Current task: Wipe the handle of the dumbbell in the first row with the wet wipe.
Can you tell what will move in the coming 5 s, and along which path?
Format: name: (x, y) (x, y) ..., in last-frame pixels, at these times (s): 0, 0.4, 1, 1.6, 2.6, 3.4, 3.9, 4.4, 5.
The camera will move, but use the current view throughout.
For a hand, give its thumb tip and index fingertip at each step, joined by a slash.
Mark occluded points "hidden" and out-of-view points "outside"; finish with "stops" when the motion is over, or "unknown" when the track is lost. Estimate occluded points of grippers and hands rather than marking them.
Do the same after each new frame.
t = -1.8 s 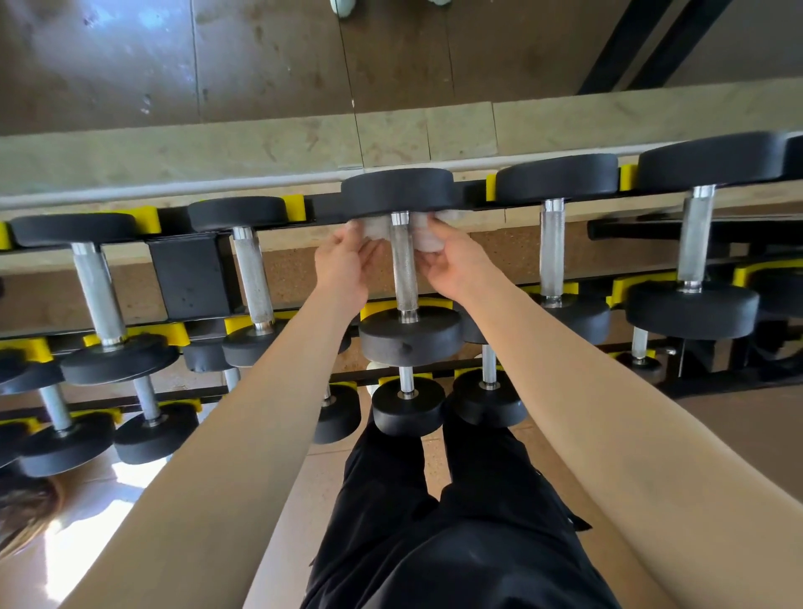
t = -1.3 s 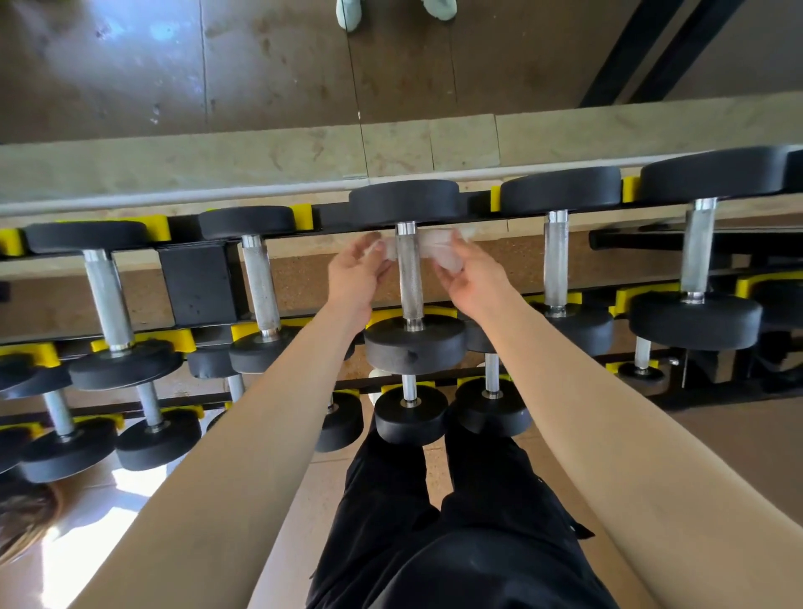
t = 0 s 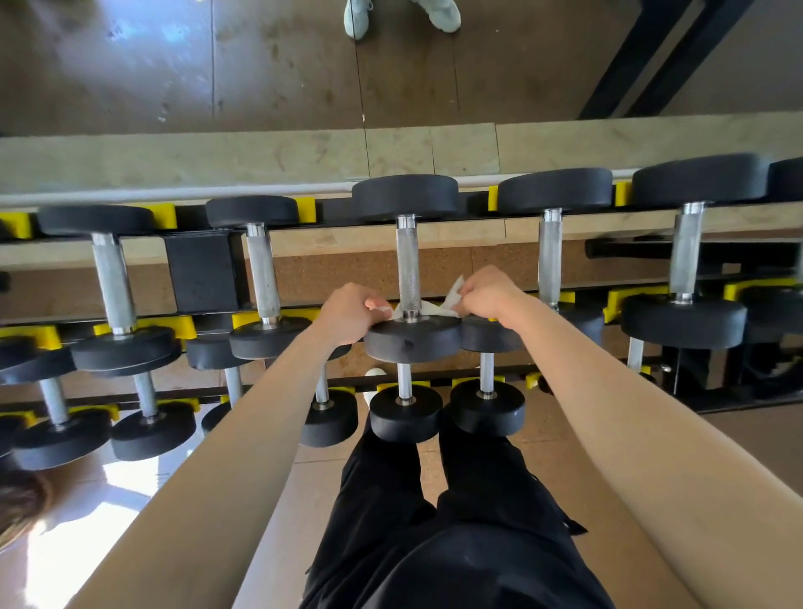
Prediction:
white wet wipe: (424, 308) (425, 275) (398, 238) (417, 244) (416, 308) (593, 290) (569, 259) (548, 260) (570, 255)
left hand: (386, 310)/(386, 308) (377, 273)/(381, 272) (357, 236)/(361, 235) (368, 248)/(372, 246) (379, 304)/(382, 309) (570, 320)/(571, 307) (572, 328)/(552, 315) stops
right hand: (454, 312)/(460, 303) (446, 279)/(451, 269) (428, 240)/(436, 235) (442, 239)/(451, 234) (444, 311)/(451, 313) (616, 293)/(612, 276) (572, 282)/(559, 269) (554, 272)/(541, 263) (580, 254)/(572, 242)

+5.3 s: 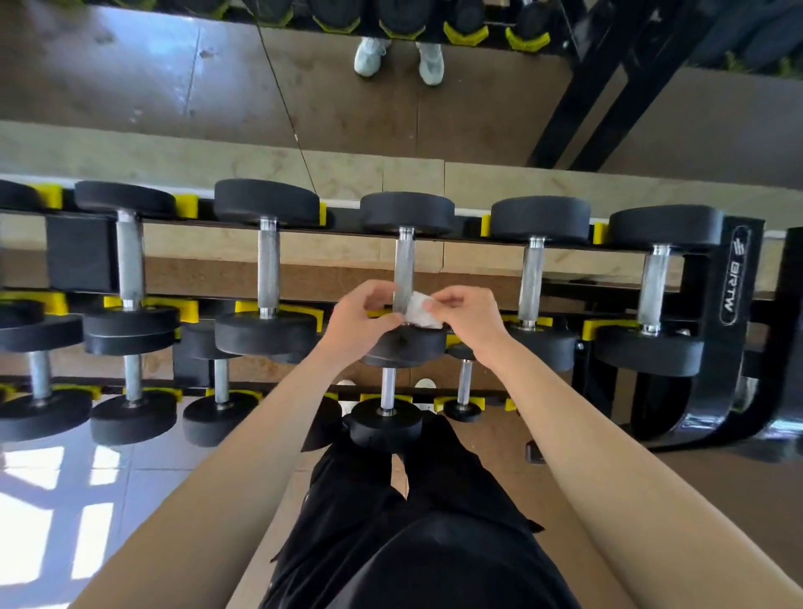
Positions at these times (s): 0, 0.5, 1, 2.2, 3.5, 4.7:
white wet wipe: (423, 311) (412, 305) (414, 316) (396, 279) (408, 279) (339, 267)
left hand: (399, 317)/(398, 291) (386, 295)/(389, 288) (389, 315)/(389, 315) (371, 252)/(365, 257) (382, 272)/(378, 272) (331, 264)/(327, 260)
right hand: (425, 304)/(424, 300) (424, 306)/(424, 296) (436, 311)/(437, 308) (433, 260)/(427, 269) (438, 265)/(437, 272) (441, 283)/(435, 279)

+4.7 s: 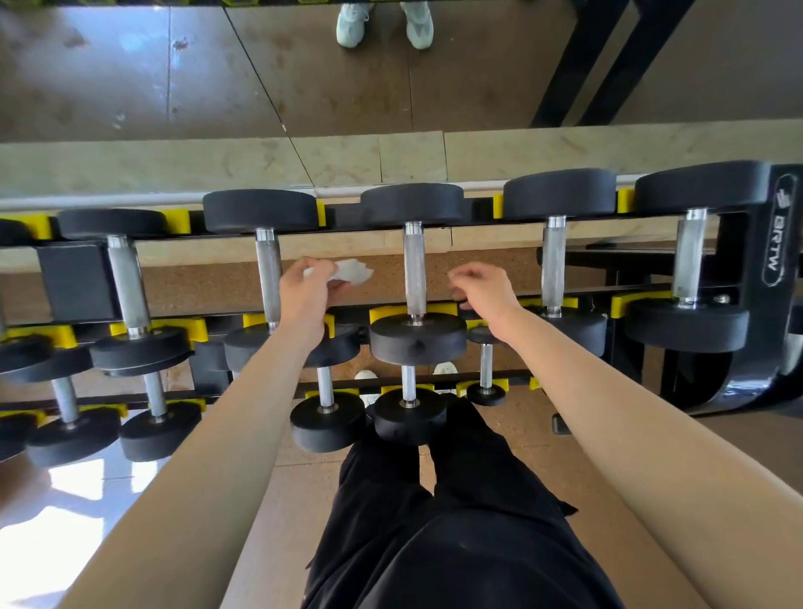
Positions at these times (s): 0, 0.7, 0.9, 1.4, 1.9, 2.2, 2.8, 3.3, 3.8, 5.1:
white wet wipe: (345, 271) (399, 256) (414, 234) (429, 233) (424, 247) (402, 261) (423, 285) (417, 316) (397, 287) (451, 281)
left hand: (336, 269)/(331, 266) (384, 250)/(374, 257) (399, 240)/(398, 233) (399, 237)/(398, 236) (389, 252)/(388, 250) (367, 267)/(364, 261) (387, 290)/(390, 282) (382, 316)/(385, 311) (362, 283)/(359, 276) (434, 269)/(449, 268)
right hand: (455, 277)/(448, 273) (417, 260)/(417, 257) (438, 232)/(439, 230) (456, 228)/(458, 231) (461, 242)/(465, 242) (441, 259)/(444, 252) (461, 283)/(459, 275) (447, 313)/(444, 312) (438, 283)/(437, 279) (472, 293)/(462, 277)

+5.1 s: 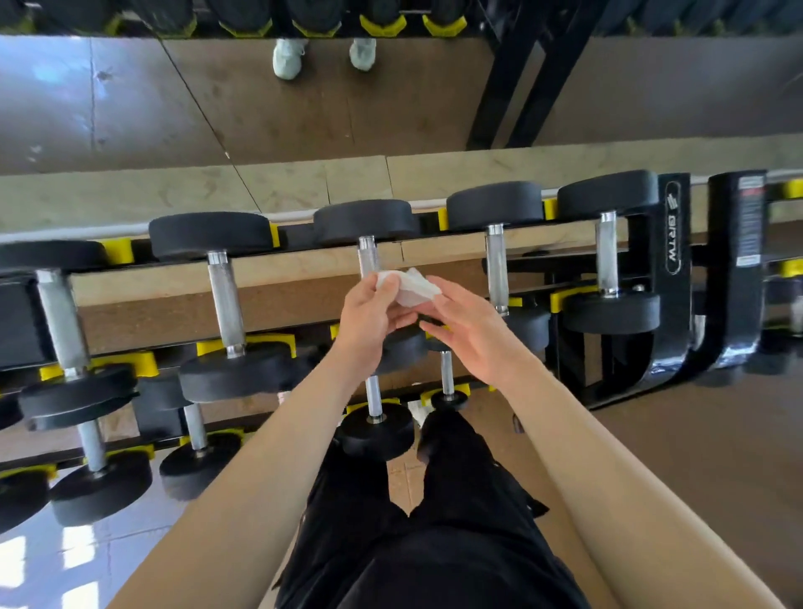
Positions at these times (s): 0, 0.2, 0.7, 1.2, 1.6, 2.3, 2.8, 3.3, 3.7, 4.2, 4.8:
white wet wipe: (409, 288) (453, 312) (521, 243) (509, 255) (502, 311) (509, 299) (503, 308) (490, 295) (489, 262) (484, 245) (498, 253)
left hand: (393, 278)/(407, 276) (441, 300)/(447, 302) (514, 320)/(496, 316) (515, 320)/(495, 318) (514, 320)/(492, 320) (489, 295)/(491, 293) (475, 306)/(471, 304) (460, 284)/(451, 289) (457, 247)/(448, 257) (456, 241)/(456, 255) (480, 252)/(479, 269)
right hand: (430, 296)/(419, 284) (472, 324)/(458, 314) (527, 254)/(522, 245) (530, 257)/(513, 243) (511, 304)/(501, 308) (531, 303)/(527, 294) (528, 300)/(529, 299) (520, 280)/(519, 286) (521, 250)/(517, 260) (511, 231)/(507, 240) (527, 245)/(526, 257)

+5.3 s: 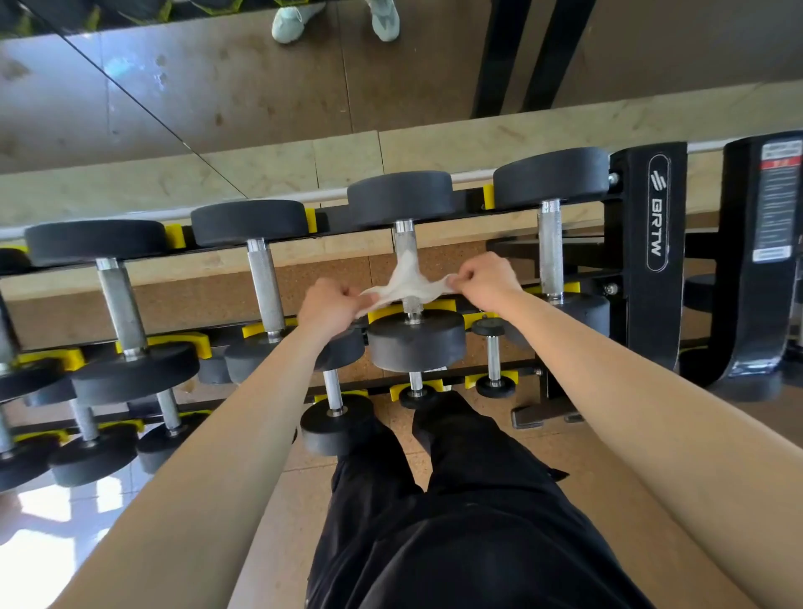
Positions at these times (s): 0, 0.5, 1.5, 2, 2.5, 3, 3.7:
white wet wipe: (408, 286) (399, 309) (388, 268) (399, 252) (408, 235) (419, 234) (403, 266)
left hand: (377, 293)/(362, 307) (355, 305)/(344, 307) (388, 233)/(394, 242) (388, 250)/(402, 255) (389, 244)/(385, 237) (391, 244)/(390, 238) (371, 276)/(371, 269)
right hand: (447, 276)/(458, 293) (439, 309)/(457, 309) (421, 241)/(401, 254) (423, 250)/(420, 239) (436, 231)/(440, 222) (443, 235)/(447, 224) (434, 269)/(435, 259)

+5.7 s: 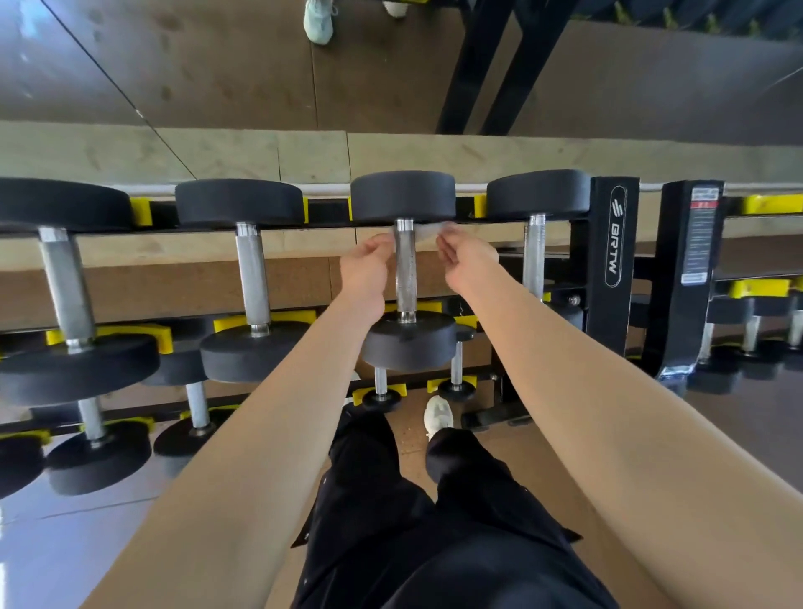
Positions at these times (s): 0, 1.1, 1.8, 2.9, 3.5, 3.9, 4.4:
white wet wipe: (420, 232) (555, 239) (545, 226) (559, 296) (528, 298) (528, 303) (512, 303)
left hand: (391, 243)/(394, 241) (552, 321)/(535, 307) (554, 322)/(536, 310) (545, 295)/(558, 271) (525, 302)/(516, 304) (500, 300)/(492, 301) (480, 300)/(467, 303)
right hand: (437, 235)/(437, 230) (559, 244)/(551, 233) (560, 247)/(540, 229) (574, 288)/(557, 286) (538, 308)/(539, 309) (561, 305)/(562, 301) (549, 302)/(548, 302)

